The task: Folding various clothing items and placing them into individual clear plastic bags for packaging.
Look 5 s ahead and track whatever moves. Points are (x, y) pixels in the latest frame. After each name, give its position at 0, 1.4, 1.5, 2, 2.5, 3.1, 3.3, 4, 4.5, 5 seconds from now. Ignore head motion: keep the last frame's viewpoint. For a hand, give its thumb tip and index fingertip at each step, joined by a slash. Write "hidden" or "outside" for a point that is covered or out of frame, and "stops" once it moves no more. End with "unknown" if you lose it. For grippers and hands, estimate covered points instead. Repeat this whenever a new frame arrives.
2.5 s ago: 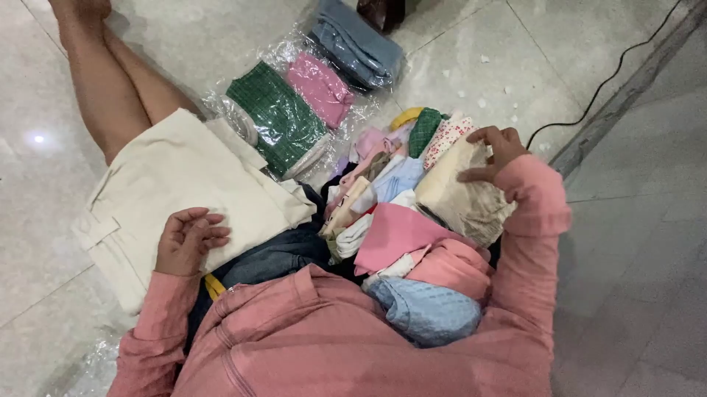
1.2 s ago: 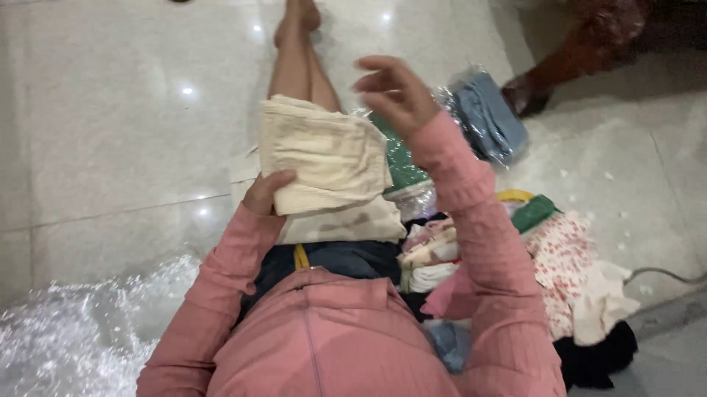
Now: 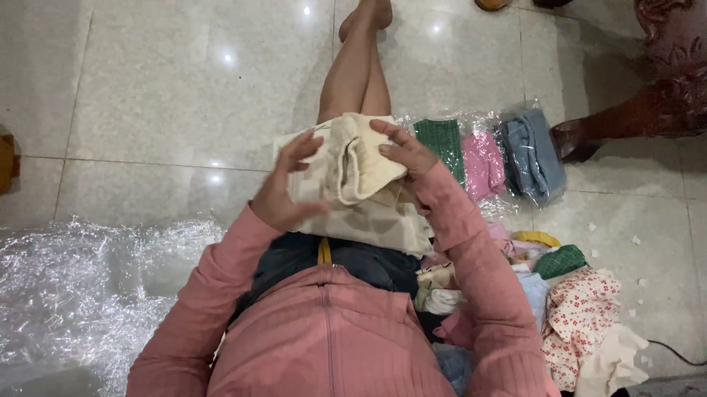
cream pants: (359, 163) (298, 168) (295, 167) (360, 154) (350, 178) (350, 177) (349, 176) (356, 178) stops
clear plastic bag: hidden hidden hidden hidden hidden (144, 284) (141, 289) (78, 231) (267, 154) (293, 151)
left hand: (336, 214)/(310, 129) (209, 163)/(178, 143) (203, 164)/(176, 145) (354, 190)/(322, 128) (342, 200)/(343, 173) (154, 294)/(126, 303) (128, 300)/(119, 315) (105, 162)/(122, 177) (295, 104)/(285, 111) (370, 212)/(346, 144)
right hand: (377, 146)/(373, 120) (315, 219)/(307, 188) (318, 220)/(311, 188) (311, 267)/(326, 239) (347, 188)/(342, 159) (353, 188)/(354, 158) (354, 187)/(352, 158) (308, 222)/(304, 173) (322, 207)/(325, 158) (360, 150)/(350, 136)

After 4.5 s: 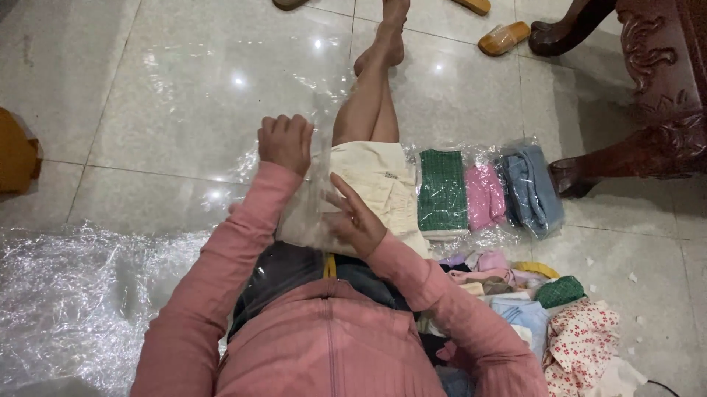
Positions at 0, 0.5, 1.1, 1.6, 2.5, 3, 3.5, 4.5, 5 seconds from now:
cream pants: (370, 193) (370, 193) (370, 193) (368, 207) (382, 198) (383, 193) (378, 201) (373, 177) (385, 162)
clear plastic bag: (282, 171) (308, 169) (338, 190) (344, 196) (319, 176) (315, 170) (339, 180) (348, 137) (373, 156)
left hand: (312, 126)/(302, 132) (378, 230)/(357, 165) (275, 158)/(281, 153) (295, 163)/(299, 159) (312, 169)/(326, 159) (317, 174)/(331, 155) (344, 170)/(353, 145) (348, 217)/(355, 195) (396, 246)/(411, 236)
right hand: (332, 223)/(338, 178) (370, 171)/(361, 158) (367, 167)/(363, 157) (354, 196)/(370, 173) (404, 200)/(412, 157) (405, 200)/(415, 163) (383, 219)/(390, 187) (397, 178)/(389, 171) (400, 167)/(391, 168)

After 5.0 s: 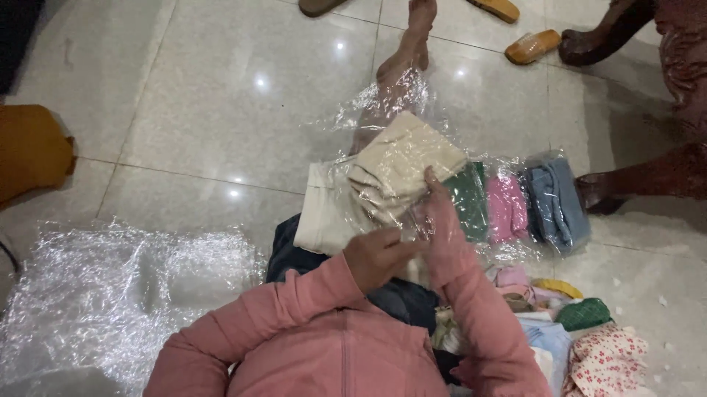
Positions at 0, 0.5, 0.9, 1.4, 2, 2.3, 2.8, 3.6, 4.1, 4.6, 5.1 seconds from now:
cream pants: (404, 165) (374, 154) (375, 153) (376, 150) (386, 124) (385, 116) (372, 189) (371, 179) (370, 182) (373, 189) (371, 204)
clear plastic bag: (392, 160) (374, 186) (375, 200) (377, 190) (382, 131) (385, 118) (371, 197) (370, 183) (367, 186) (370, 191) (370, 206)
left hand: (414, 251)/(429, 241) (421, 321)/(433, 283) (373, 270)/(376, 249) (335, 191)/(335, 198) (307, 132)/(298, 133) (298, 158)/(287, 161) (307, 201)/(289, 183) (374, 186)/(373, 161) (370, 186)/(368, 160) (370, 207)/(377, 190) (363, 243)/(377, 243)
right hand: (419, 171)/(409, 172) (408, 170)/(386, 181) (482, 332)/(462, 335) (442, 161)/(452, 162) (464, 132)/(461, 135) (471, 164)/(458, 161) (448, 217)/(455, 209) (375, 179)/(380, 156) (369, 182)/(377, 156) (372, 172)/(378, 150) (391, 189)/(404, 185)

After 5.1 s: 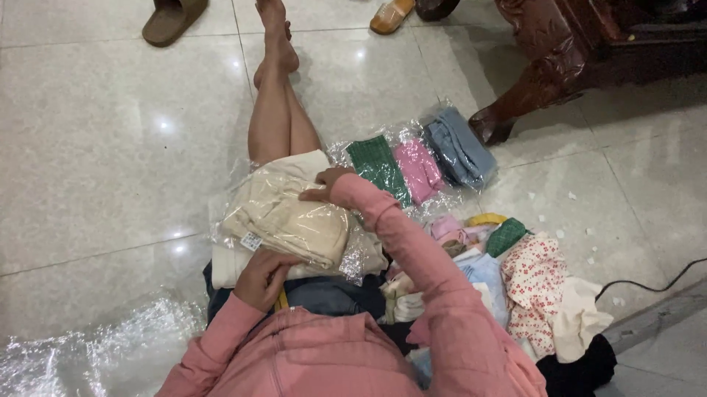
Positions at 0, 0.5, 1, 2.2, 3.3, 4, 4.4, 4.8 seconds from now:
cream pants: (287, 221) (360, 184) (414, 156) stops
clear plastic bag: (287, 223) (360, 187) (414, 158) stops
light blue patterned shorts: (420, 364) (420, 364) (420, 364) (420, 364) outside (341, 207) (289, 206) (288, 206)
left hand: (287, 264)/(300, 258) (281, 256)/(293, 252) (275, 257)/(286, 254) (286, 269)/(296, 262) outside/(476, 381) (332, 207)/(327, 191) (245, 216)/(244, 209) (231, 230)/(221, 201)
right hand: (303, 199)/(319, 188) (385, 176)/(397, 156) (426, 156)/(422, 162) (525, 254)/(525, 234) (458, 279)/(456, 254) (373, 195)/(379, 168) (295, 166)/(294, 139) (344, 242)/(339, 183)

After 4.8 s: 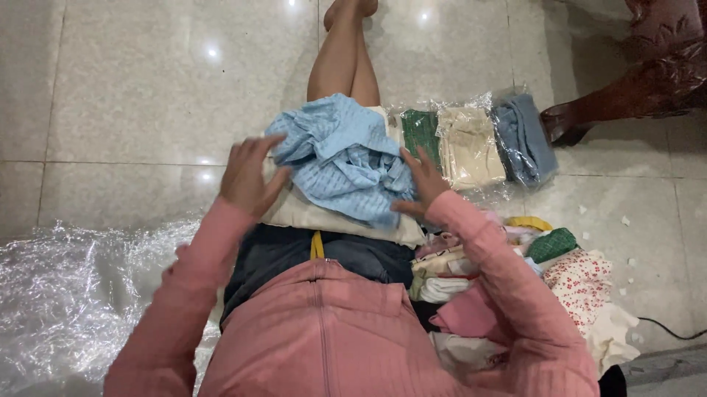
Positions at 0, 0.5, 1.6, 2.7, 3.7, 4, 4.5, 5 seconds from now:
light blue patterned shorts: (342, 160) (355, 168) (360, 165) (381, 151) (346, 159) (337, 161) (330, 160) (328, 160)
clear plastic bag: hidden hidden hidden hidden hidden (163, 283) (162, 285) (85, 250)
left hand: (288, 170)/(284, 137) (303, 97)/(315, 95) (311, 136)/(292, 116) (381, 159)/(398, 143) (317, 159)/(303, 129) (156, 213)/(112, 217) (127, 297)/(109, 294) (86, 180)/(77, 173)
right hand: (390, 209)/(400, 148) (418, 164)/(430, 146) (404, 162)/(417, 153) (410, 147)/(405, 139) (321, 154)/(319, 125) (323, 149)/(323, 119) stops

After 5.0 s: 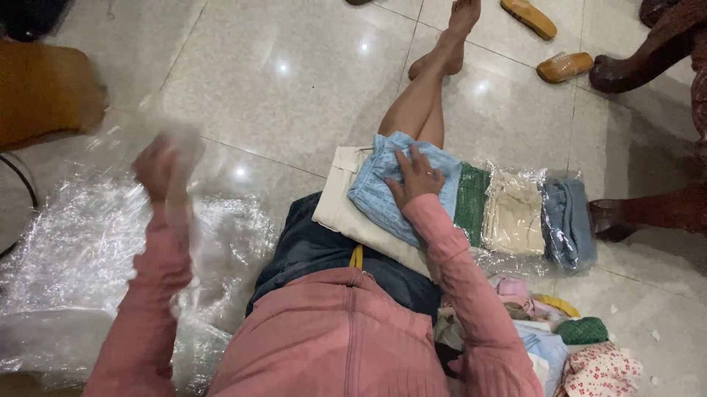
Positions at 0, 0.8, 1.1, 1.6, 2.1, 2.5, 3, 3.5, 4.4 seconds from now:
light blue patterned shorts: (402, 187) (451, 188) (451, 188) (451, 188) (451, 188) (451, 188) (451, 188) (451, 188) (410, 197)
clear plastic bag: (160, 210) (337, 147) (341, 145) (363, 150) (364, 138) (360, 135) (345, 135) (351, 175) (346, 170)
left hand: (180, 150)/(176, 143) (367, 116)/(364, 96) (375, 125)/(376, 104) (395, 204)/(397, 152) (366, 174)/(374, 145) (347, 166)/(363, 142) (355, 230)/(362, 225) (330, 174)/(340, 139) (314, 146)/(321, 127)
right hand: (385, 179)/(396, 151) (402, 185)/(419, 155) (401, 176)/(413, 150) (431, 163)/(402, 143) (368, 173)/(376, 149) (361, 175)/(369, 150) (387, 108)/(491, 30) (352, 180)/(345, 159) (385, 198)/(407, 149)

